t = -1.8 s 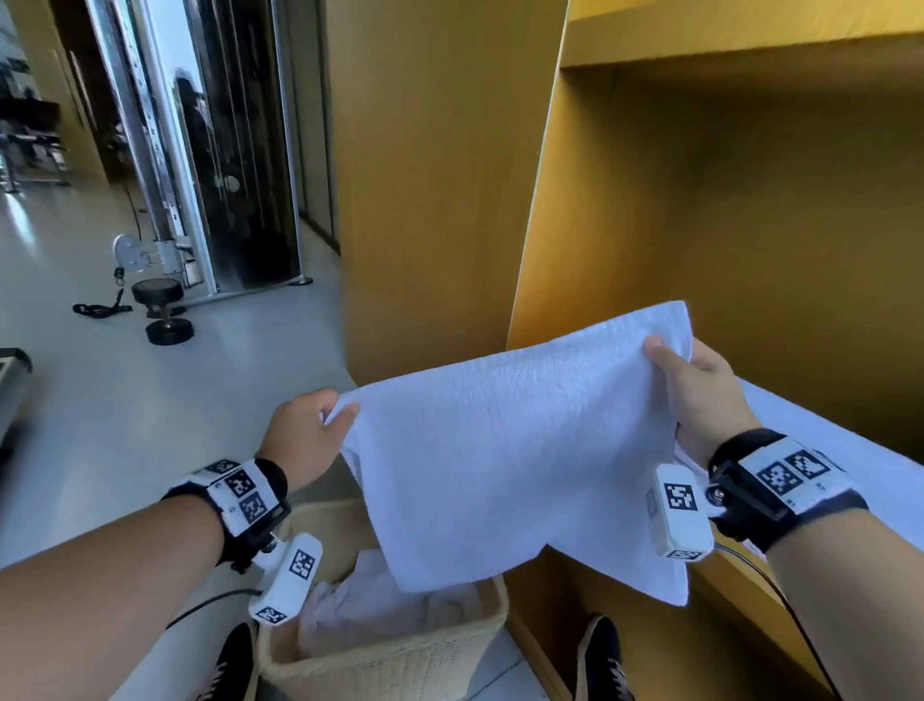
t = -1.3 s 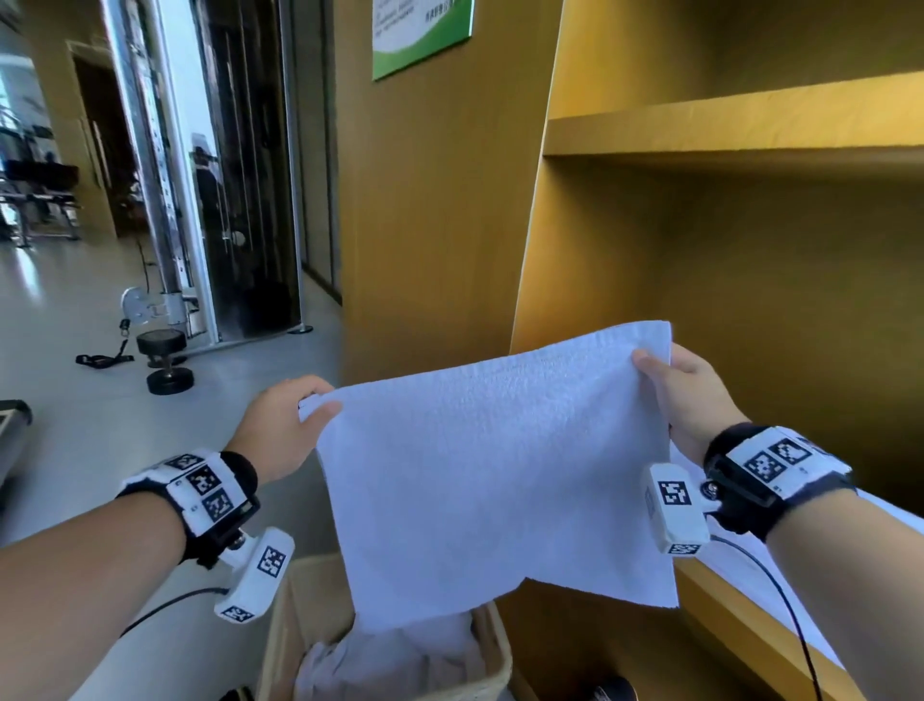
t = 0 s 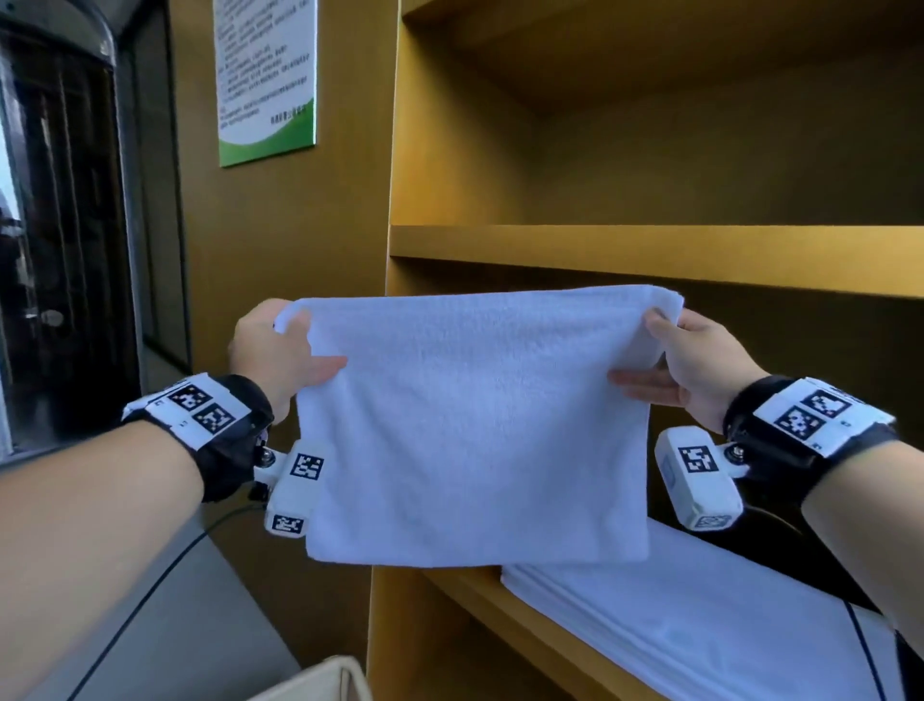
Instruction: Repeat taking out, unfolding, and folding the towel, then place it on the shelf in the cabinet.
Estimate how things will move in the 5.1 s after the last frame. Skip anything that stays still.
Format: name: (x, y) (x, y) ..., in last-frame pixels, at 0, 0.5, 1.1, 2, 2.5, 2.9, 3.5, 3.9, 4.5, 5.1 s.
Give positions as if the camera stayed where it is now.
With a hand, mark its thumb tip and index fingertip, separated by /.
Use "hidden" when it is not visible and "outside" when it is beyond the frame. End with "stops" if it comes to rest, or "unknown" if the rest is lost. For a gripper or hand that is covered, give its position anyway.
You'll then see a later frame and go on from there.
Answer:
white towel: (479, 428) (584, 416) (704, 441) (702, 511) (680, 608) (672, 640) (667, 609) stops
left hand: (330, 334)/(306, 322) (437, 332)/(430, 319) (558, 338)/(549, 328) (519, 396)/(525, 410) (516, 481)/(514, 494) (526, 520)/(518, 523) (541, 489)/(524, 504) (538, 507)/(518, 506) (522, 533)/(507, 548) (503, 602)/(513, 566)
right hand: (651, 307)/(639, 309) (792, 320)/(787, 316) outside outside (923, 615)/(902, 645) (888, 657)/(867, 663) (860, 612)/(847, 627) (853, 625)/(843, 637) (838, 670)/(890, 665) outside

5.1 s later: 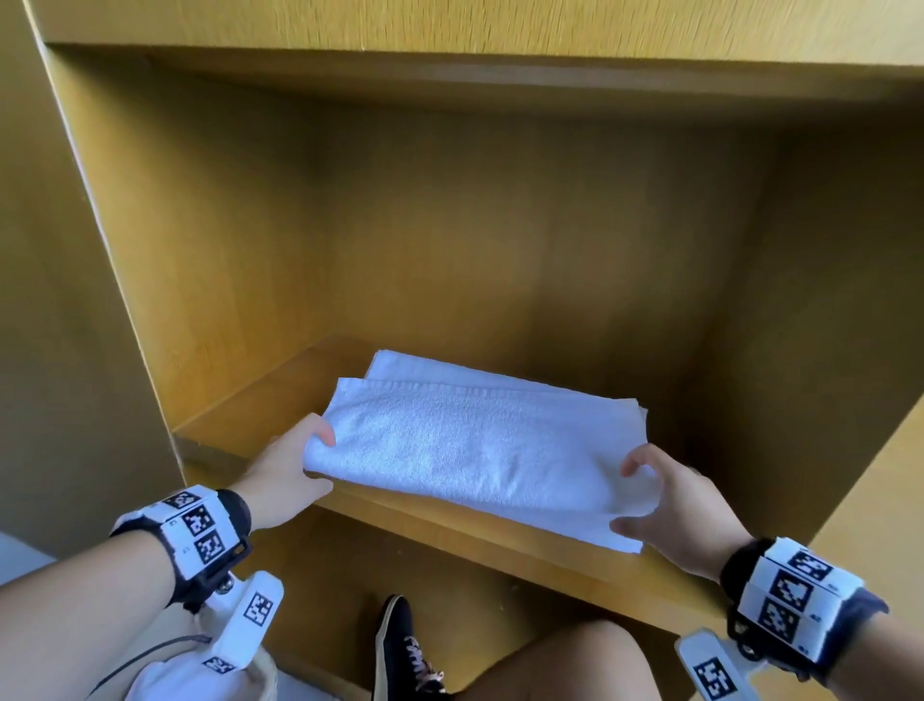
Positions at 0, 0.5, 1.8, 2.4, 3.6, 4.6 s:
white towel: (481, 447) (483, 435) (496, 433) (498, 420) stops
left hand: (326, 481)/(331, 444) (312, 407)/(329, 404) (372, 346)/(346, 362) (373, 350)/(375, 366) (343, 407)/(321, 403) (155, 586)/(127, 618)
right hand: (609, 525)/(624, 476) (645, 460)/(636, 439) (629, 400)/(624, 403) (633, 402)/(626, 403) (615, 469)/(653, 437) (316, 545)/(348, 545)

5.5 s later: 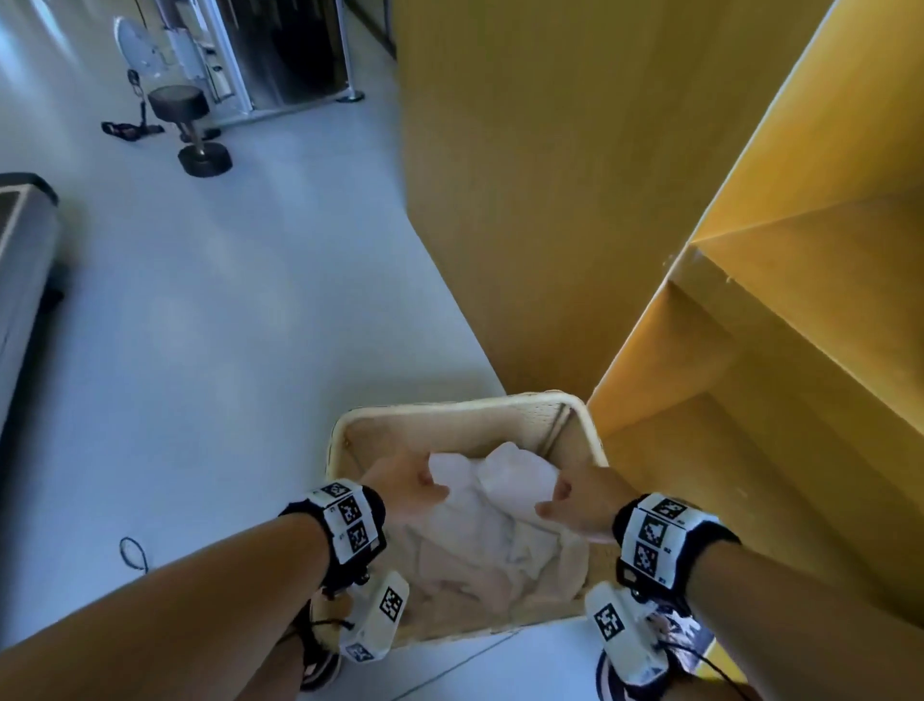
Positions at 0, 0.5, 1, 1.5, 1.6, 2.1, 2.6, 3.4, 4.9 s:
white towel: (491, 506) (502, 502) (512, 498) (522, 468) (525, 470) (535, 472) (537, 450) (531, 431) (495, 416)
left hand: (444, 486)/(429, 493) (492, 478)/(480, 503) (497, 470)/(496, 483) (507, 433)/(505, 440) (511, 426)/(513, 432) (520, 463)/(513, 422) (535, 351)/(535, 382) (515, 381)/(546, 389) (453, 340)/(458, 345)
right hand: (534, 502)/(560, 505) (526, 498)/(544, 460) (544, 493)/(544, 490) (547, 452)/(547, 461) (556, 446)/(553, 449) (589, 409)/(591, 425) (574, 404)/(586, 420) (536, 433)/(540, 408) (614, 425)/(596, 410)

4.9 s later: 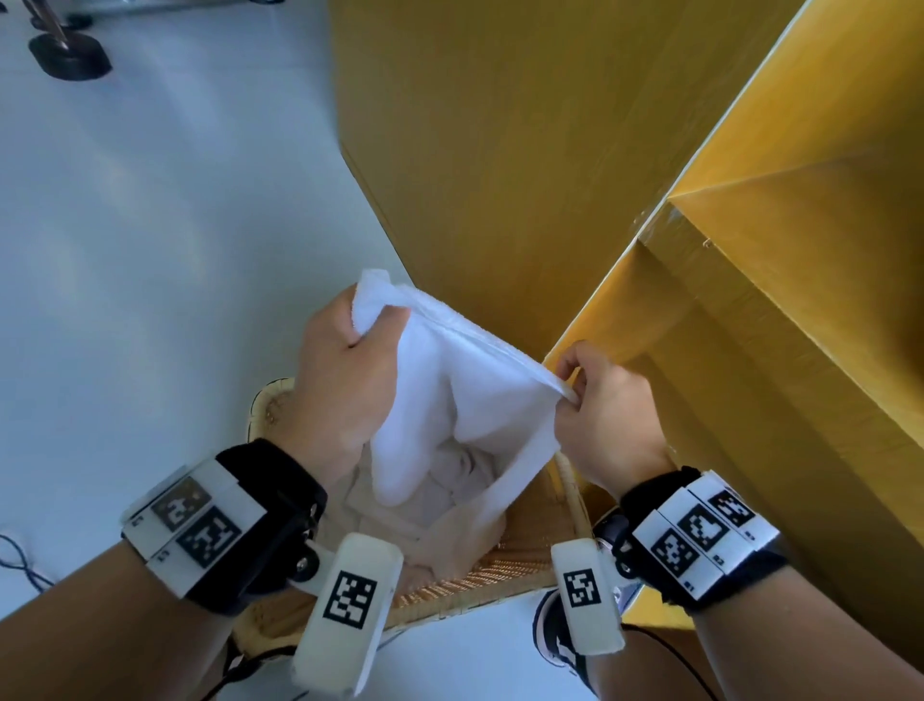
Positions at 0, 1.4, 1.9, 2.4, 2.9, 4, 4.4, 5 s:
white towel: (448, 397) (497, 401) (455, 425) (469, 403) (474, 410) (519, 436) (489, 428) (462, 441)
left hand: (398, 308)/(404, 314) (513, 456)/(497, 417) (486, 386)/(471, 367) (487, 355)/(494, 360) (428, 325)/(427, 326) (489, 429)/(488, 421) (461, 386)/(450, 390) (459, 375)/(451, 377)
right hand: (576, 402)/(558, 387) (554, 289)/(536, 284) (553, 298)/(565, 325) (497, 407)/(496, 403) (563, 362)/(532, 380) (596, 335)/(558, 329) (576, 362)/(541, 371) (510, 417)/(532, 384)

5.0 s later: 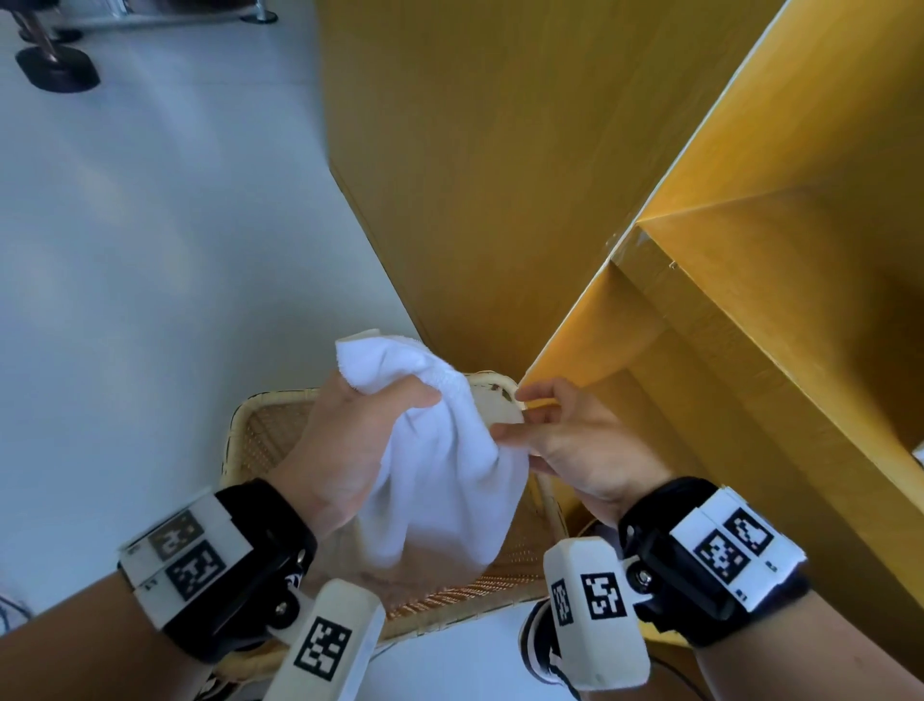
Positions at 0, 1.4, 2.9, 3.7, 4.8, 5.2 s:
white towel: (437, 455) (432, 463) (478, 477) (480, 473) (414, 465) (380, 459)
left hand: (434, 390)/(425, 393) (453, 398)/(451, 382) (462, 375)/(468, 375) (467, 368)/(487, 380) (319, 301)/(329, 321) (259, 312)/(266, 323)
right hand: (486, 431)/(508, 399) (469, 414)/(492, 424) (520, 398)/(501, 408) (514, 385)/(529, 393) (544, 470)/(604, 482) (553, 463)/(609, 475)

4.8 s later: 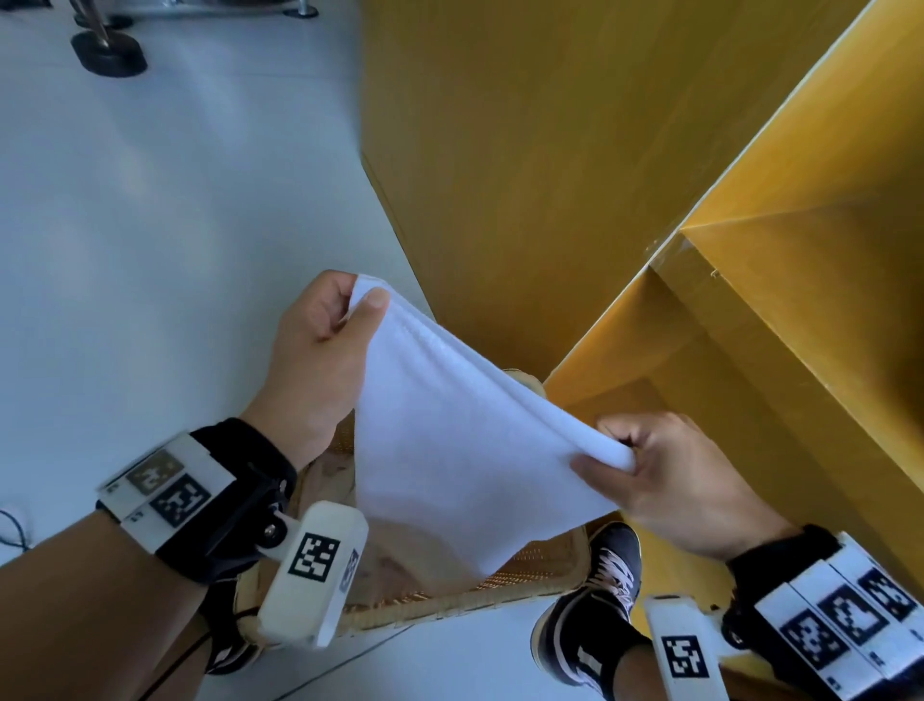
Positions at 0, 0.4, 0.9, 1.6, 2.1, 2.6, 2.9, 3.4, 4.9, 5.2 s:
white towel: (455, 448) (422, 440) (420, 442) (484, 444) (503, 475) (524, 458) (552, 451) (559, 445) (588, 465) (547, 473)
left hand: (378, 285)/(380, 306) (314, 294)/(321, 304) (323, 296)/(329, 307) (514, 363)/(513, 369) (540, 394)/(537, 403) (504, 389)/(512, 404) (523, 433)/(510, 413) (531, 482)/(454, 494) (384, 451)/(349, 477) (330, 406)/(319, 410)
right hand: (577, 463)/(639, 478) (588, 457)/(642, 473) (582, 462)/(587, 469) (528, 459)/(544, 410) (529, 413)/(518, 405) (597, 360)/(571, 378) (624, 341)/(599, 358) (636, 317)/(614, 338) (832, 335)/(821, 353) (877, 359)/(839, 378)

